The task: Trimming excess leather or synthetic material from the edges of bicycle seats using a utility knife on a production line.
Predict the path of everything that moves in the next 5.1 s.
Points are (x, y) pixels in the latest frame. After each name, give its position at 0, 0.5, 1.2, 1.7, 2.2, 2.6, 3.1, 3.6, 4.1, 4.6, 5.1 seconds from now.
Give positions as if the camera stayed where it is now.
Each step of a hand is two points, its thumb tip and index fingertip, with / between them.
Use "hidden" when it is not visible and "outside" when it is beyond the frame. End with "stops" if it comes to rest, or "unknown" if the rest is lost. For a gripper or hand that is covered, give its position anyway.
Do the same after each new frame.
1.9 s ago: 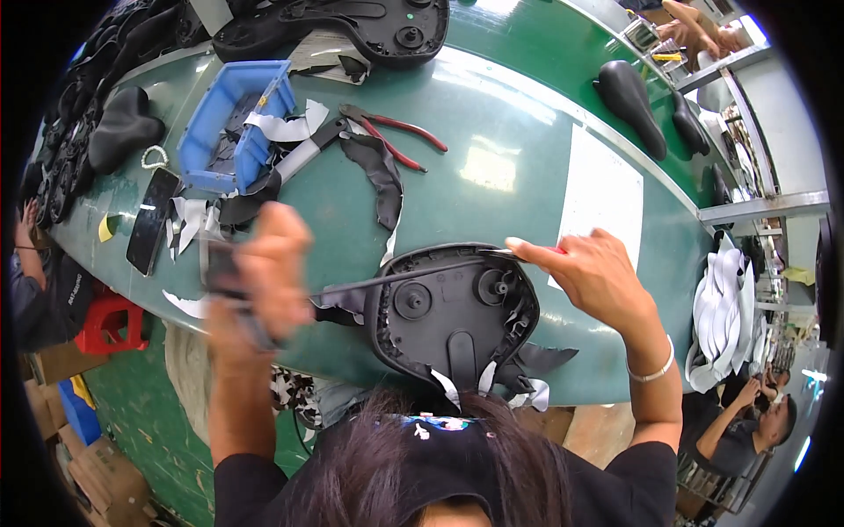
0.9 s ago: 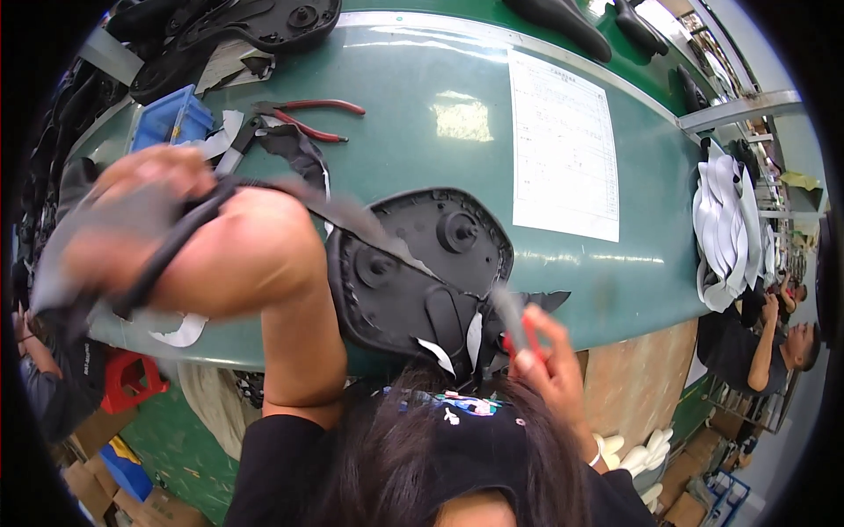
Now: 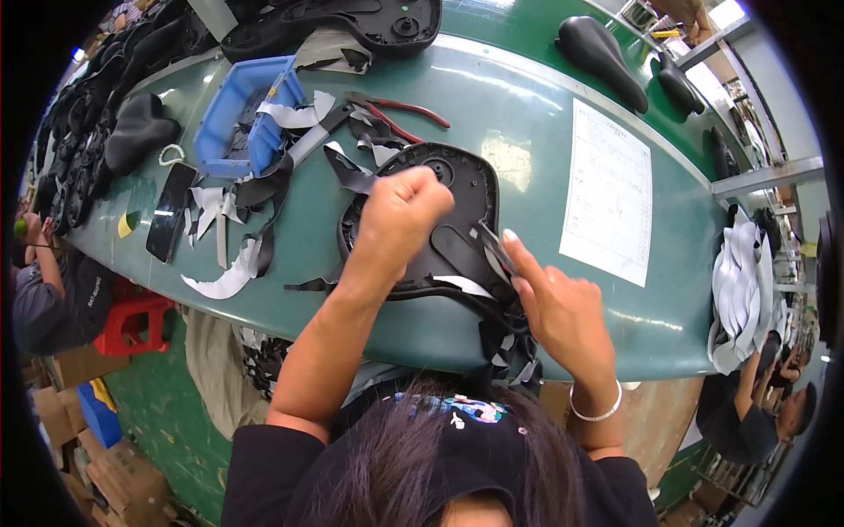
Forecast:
red utility knife: (502, 258) (500, 310) (523, 261) (630, 109) (608, 116) (590, 280) (542, 236) (520, 315) (567, 207) (540, 260) (527, 281)
black bicycle seat: (433, 237) (427, 241) (441, 258) outside stops
black bicycle seat with green sticker: (600, 59) (600, 59) (600, 59) (600, 59) (605, 45) (595, 206) (445, 230) (442, 250) (442, 279) (447, 292) (437, 291)
long black leather strip: (351, 171) (351, 171) (437, 186) (507, 257) (408, 271) hidden hidden hidden hidden hidden hidden
black and white leather strip: hidden hidden hidden hidden hidden hidden hidden (518, 247) (525, 231) (490, 246) (485, 233)
left hand: (457, 213)/(440, 222) (458, 274)/(457, 268) (422, 201)/(399, 200) (504, 228)/(510, 203) (358, 306)/(358, 286) (472, 291)/(469, 218) (429, 165)/(430, 172) (420, 197)/(418, 197) (378, 259)/(321, 219) (500, 259)/(466, 266) (497, 231)/(495, 219)
right hand: (520, 282)/(511, 237) (524, 325)/(507, 297) (516, 275)/(520, 251) (622, 97)/(631, 93) (606, 108)/(594, 97) (557, 328)/(534, 263) (563, 262)/(557, 222) (520, 343)/(533, 296) (539, 227)/(556, 191) (555, 293)/(552, 246) (539, 316)/(539, 269)

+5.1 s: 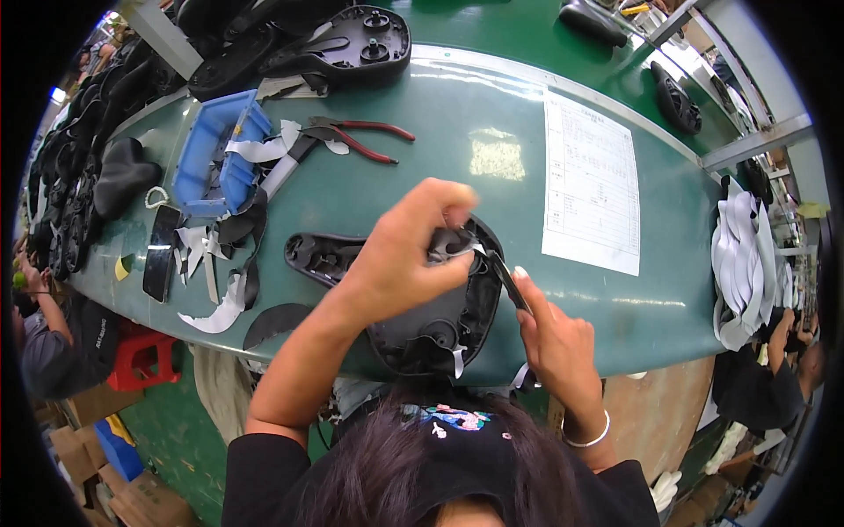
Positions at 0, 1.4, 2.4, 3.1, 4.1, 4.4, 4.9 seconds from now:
red utility knife: (510, 286) (542, 286) (600, 276) (565, 27) (547, 250) (520, 249) (539, 260)
black bicycle seat with green sticker: (419, 306) (456, 303) (433, 244) (438, 9) stops
black bicycle seat: (593, 20) (593, 20) (593, 20) outside (415, 236) (413, 235) (397, 282)
black and white leather strip: (455, 246) (456, 242) (393, 178) (476, 216) hidden hidden hidden
left hand: (468, 243)/(463, 231) (385, 236)/(390, 205) (404, 168)/(397, 164) (486, 187)/(474, 185) (396, 157)/(405, 154) (428, 164)/(415, 172) (347, 223)/(343, 215)
right hand: (527, 319)/(522, 273) (565, 308)/(545, 267) (580, 289)/(595, 266) (557, 18)/(566, 17) (531, 286)/(540, 246) (539, 276)/(505, 236) (506, 296)/(538, 242)

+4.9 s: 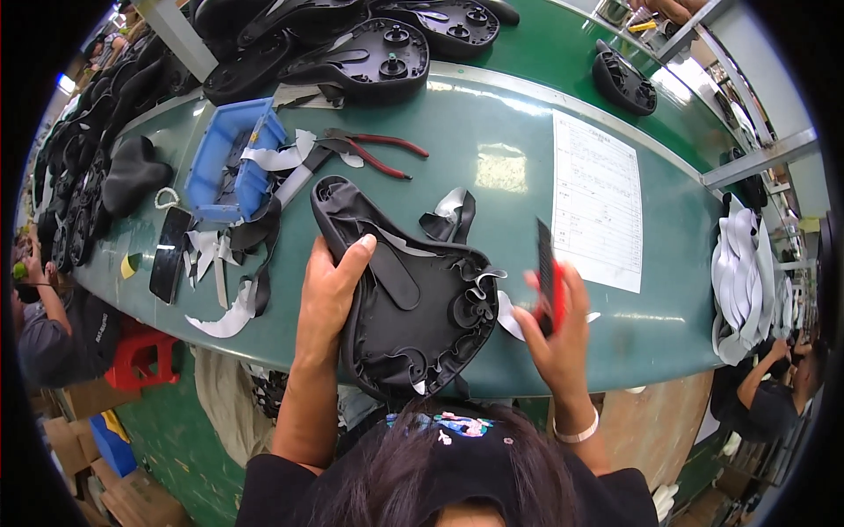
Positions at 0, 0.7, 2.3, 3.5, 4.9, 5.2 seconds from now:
red utility knife: (549, 279) (524, 265) (548, 290) (604, 132) (514, 268) (518, 328)
black bicycle seat: (411, 296) (408, 295) (464, 311) outside hidden hidden
black bicycle seat with green sticker: (622, 79) (622, 79) (622, 79) (622, 79) (428, 235) (405, 262)
black and white leather strip: (485, 279) (463, 243) (452, 231) (533, 225) (533, 316) (533, 316)
left hand: (366, 237)/(359, 228) (456, 248)/(438, 257) (413, 271)/(406, 237) (476, 274)/(494, 264) (410, 176)/(409, 182) (365, 218)/(365, 217)
right hand: (516, 313)/(549, 262) (531, 282)/(526, 237) (573, 310)/(551, 272) (589, 129)/(597, 121) (529, 308)/(523, 258) (516, 352)/(528, 304)

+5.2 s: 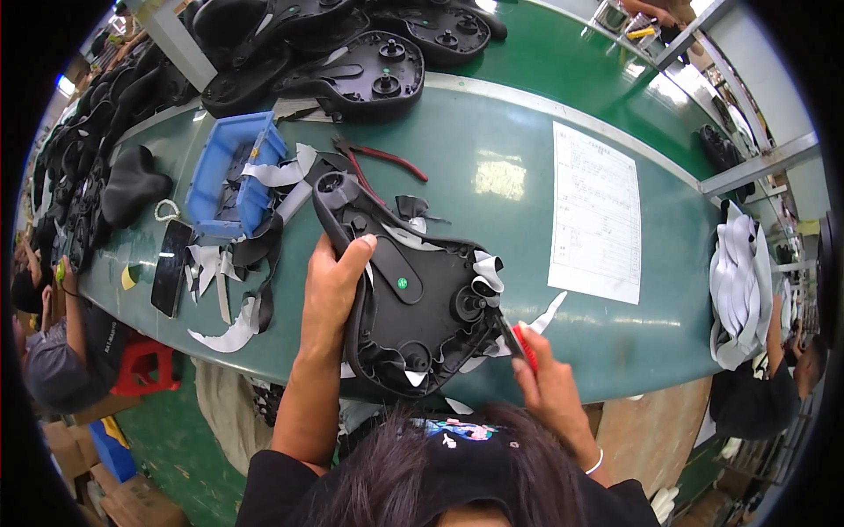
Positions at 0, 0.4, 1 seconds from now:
red utility knife: (517, 343) (575, 236) (507, 279)
black bicycle seat with green sticker: (409, 292) (406, 304) (416, 318)
black and white leather strip: (488, 271) (525, 257) (476, 245)
left hand: (366, 238)/(365, 235) (331, 277)/(286, 260) (468, 239)/(460, 255)
right hand: (515, 366)/(527, 320) (554, 252)/(570, 217) (524, 308)/(508, 264)

